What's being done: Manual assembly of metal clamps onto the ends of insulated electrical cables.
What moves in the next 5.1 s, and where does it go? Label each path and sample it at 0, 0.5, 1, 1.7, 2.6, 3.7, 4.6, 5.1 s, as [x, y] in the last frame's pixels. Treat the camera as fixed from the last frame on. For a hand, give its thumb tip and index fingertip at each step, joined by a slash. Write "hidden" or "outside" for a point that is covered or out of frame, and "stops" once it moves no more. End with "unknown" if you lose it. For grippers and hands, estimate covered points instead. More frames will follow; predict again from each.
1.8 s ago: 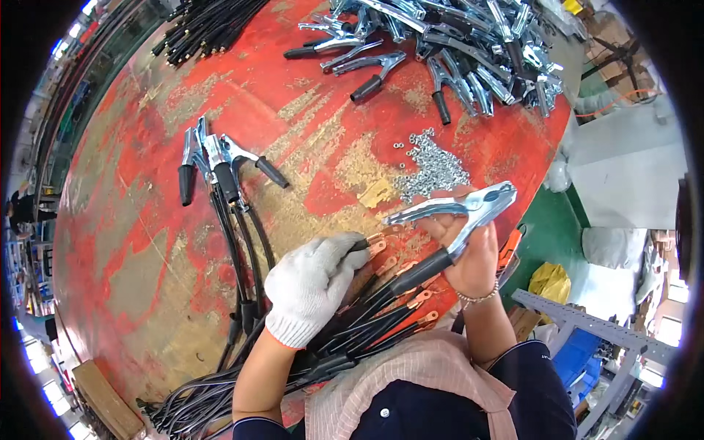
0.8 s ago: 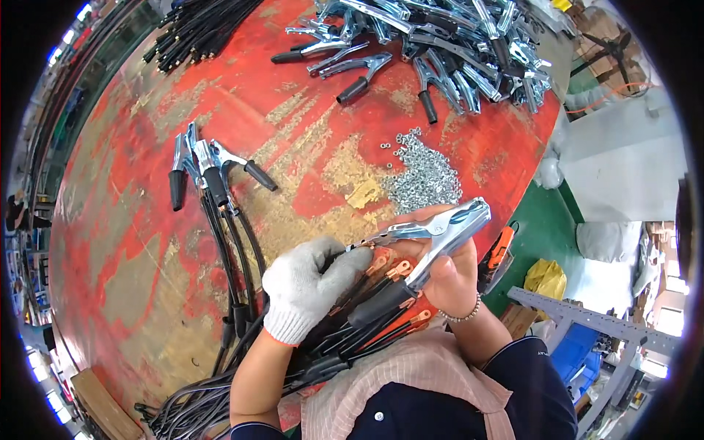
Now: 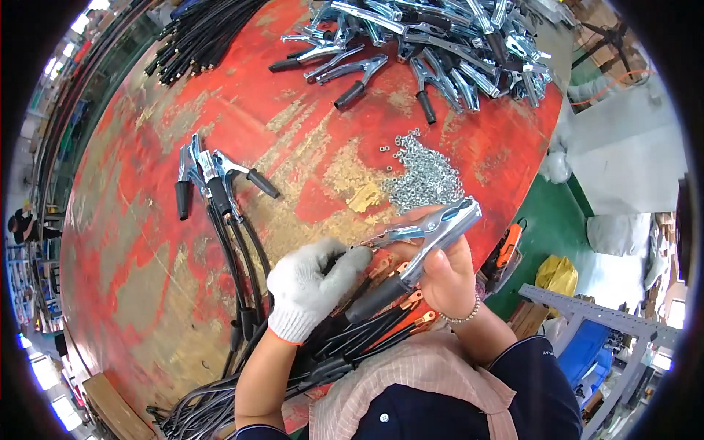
metal clamp with black grip: [435, 234] [432, 238] [322, 193] [377, 205] [416, 231] [312, 197] [368, 195] [368, 195]
black cable with copper lug: [334, 260] [340, 253] [330, 250] [318, 247] [322, 274] hidden [284, 259] [285, 258]
left hand: [364, 254]/[347, 264] [361, 253]/[350, 249] [322, 232]/[330, 230] [338, 246]/[342, 239] [354, 271]/[364, 261] [312, 241]/[318, 225] [335, 252]/[337, 230] [333, 252]/[332, 225]
right hand: [429, 251]/[410, 212] [430, 259]/[407, 214] [420, 160]/[420, 141] [411, 148]/[415, 143] [378, 240]/[373, 225] [392, 194]/[397, 189] [340, 237]/[333, 226] [339, 238]/[335, 225]

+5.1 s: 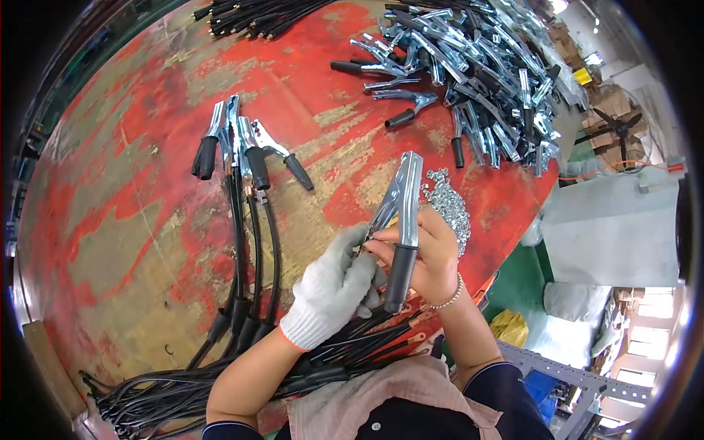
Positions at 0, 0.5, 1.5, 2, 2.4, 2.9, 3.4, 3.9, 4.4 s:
metal clamp with black grip: [405, 214] [406, 215] [404, 215] [308, 145] [303, 143] stops
metal clamp with black grip: [414, 103] [414, 103] [414, 103] [405, 98] [479, 173] [474, 258] [458, 268] [475, 262] [465, 261]
black cable with copper lug: [359, 252] [358, 252] [357, 251] [292, 195] [291, 236] stops
black cable with copper lug: hidden hidden hidden hidden [344, 289] [358, 270] [343, 244] [343, 226] [366, 275]
left hand: [365, 259]/[363, 233] [368, 261]/[368, 239] [364, 258]/[360, 235] [284, 233]/[274, 197] [302, 246]/[296, 228] [358, 279]/[345, 265] [335, 250]/[338, 254] [344, 234]/[346, 235] [377, 280]/[374, 276]
right hand: [374, 247]/[380, 233] [373, 255]/[379, 234] [395, 257]/[397, 245] [413, 114]/[405, 101] [518, 167]/[496, 144] [490, 275]/[472, 221] [470, 292]/[468, 240] [492, 279]/[484, 245] [482, 270]/[463, 227]

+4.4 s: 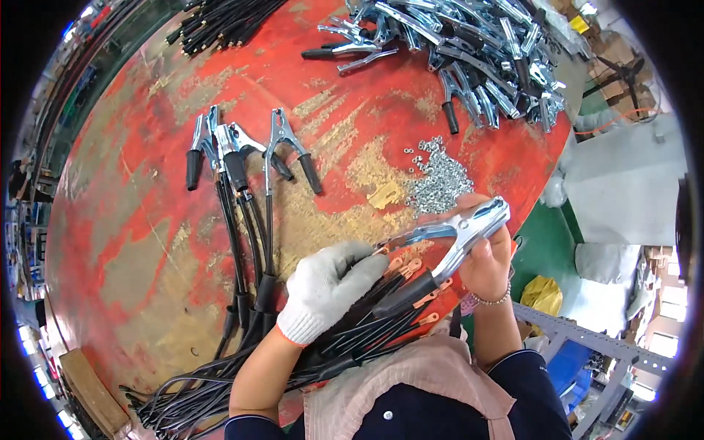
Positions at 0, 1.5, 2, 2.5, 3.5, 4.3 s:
metal clamp with black grip: [456, 236] [346, 173] [386, 198] [429, 219] [351, 196] [371, 197]
black cable with copper lug: [359, 260] hidden [360, 221] [378, 249] hidden [346, 239]
left hand: [372, 264]/[371, 260] [324, 200]/[331, 201] [361, 229]/[370, 230] [377, 259]/[383, 248] [337, 233]/[342, 213] [352, 244]/[354, 218]
right hand: [479, 244]/[457, 198] [436, 167]/[438, 158] [420, 164]/[429, 161] [406, 203]/[411, 204] [417, 193]/[418, 184] [390, 221]/[392, 208]

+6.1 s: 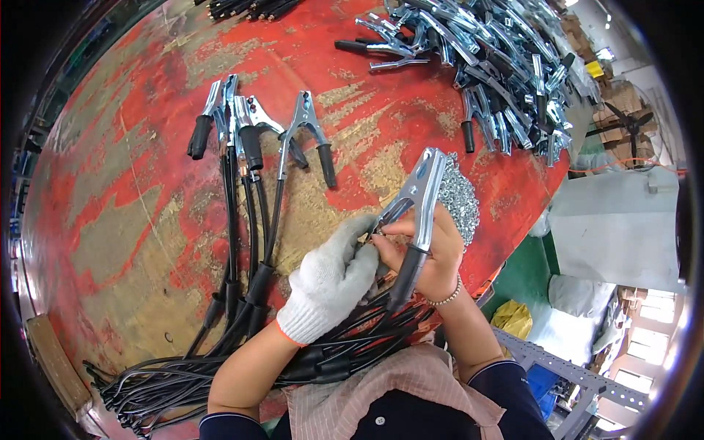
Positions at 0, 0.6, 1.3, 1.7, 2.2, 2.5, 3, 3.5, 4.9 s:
right hand: [377, 241]/[388, 228] [376, 241]/[384, 229] [376, 240]/[385, 226] [378, 236]/[385, 224] [372, 239]/[383, 224] [376, 238]/[384, 225] [377, 238]/[382, 227] [377, 239]/[386, 224] [391, 254]/[395, 234]

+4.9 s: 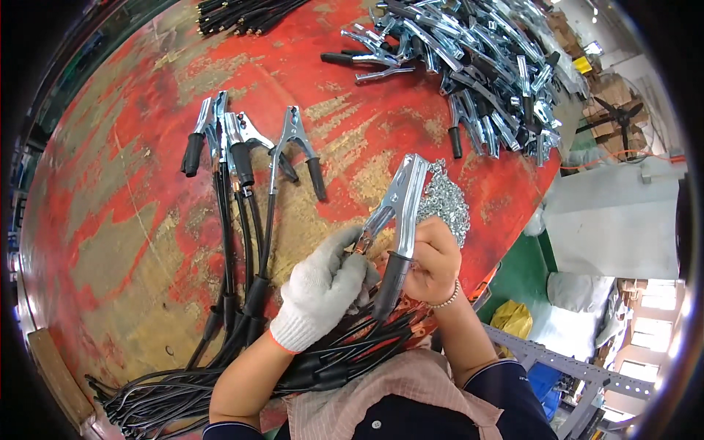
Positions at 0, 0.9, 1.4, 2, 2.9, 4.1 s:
metal clamp with black grip: [400, 217] [282, 139] [252, 143] stops
metal clamp with black grip: [456, 119] [463, 112] [460, 121] [494, 210] [445, 254] [379, 221]
black cable with copper lug: [354, 252] [263, 232] [257, 231] stops
black cable with copper lug: hidden [306, 304] [317, 287] [326, 242] [361, 267] hidden
left hand: [357, 259]/[359, 231] [267, 186]/[247, 167] [314, 296]/[304, 288] [333, 255]/[327, 251] [368, 271]/[365, 267] [360, 246]/[364, 243]
right hand: [382, 262]/[384, 243] [446, 123]/[461, 101] [455, 113]/[461, 90] [507, 207]/[501, 180] [454, 262]/[452, 214] [428, 169]/[434, 169]

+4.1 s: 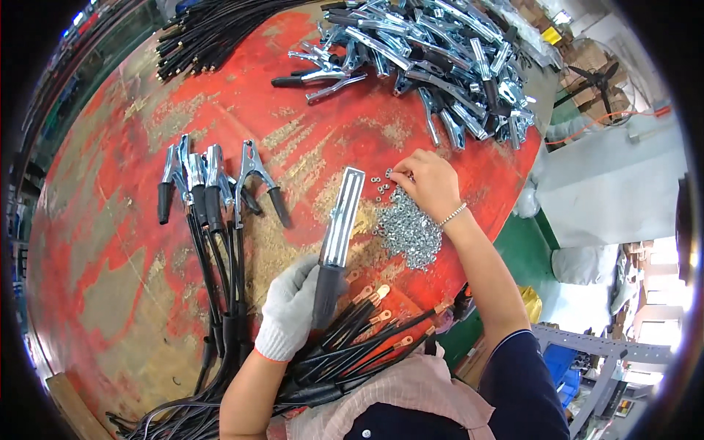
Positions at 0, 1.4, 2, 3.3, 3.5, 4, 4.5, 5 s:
metal clamp with black grip: [337, 242] [354, 245] [358, 234] [359, 223] [362, 223] [363, 224] [359, 225] [298, 226]
black cable with copper lug: hidden [317, 268] [327, 272] [322, 270] [325, 267] [326, 268] [323, 270] [282, 256]
left hand: [326, 267]/[334, 262] [320, 279]/[320, 250] [331, 275]/[338, 254] [327, 273]/[333, 251] [330, 275]/[335, 253] [330, 275]/[334, 249] [326, 278]/[329, 251] [287, 269]/[278, 236]
right hand: [394, 176]/[402, 174] [399, 204]/[399, 195] [383, 200]/[389, 193] [336, 259]/[335, 247] [335, 261]/[335, 248] [338, 262]/[336, 247] [352, 271]/[342, 258] [352, 259]/[357, 247]

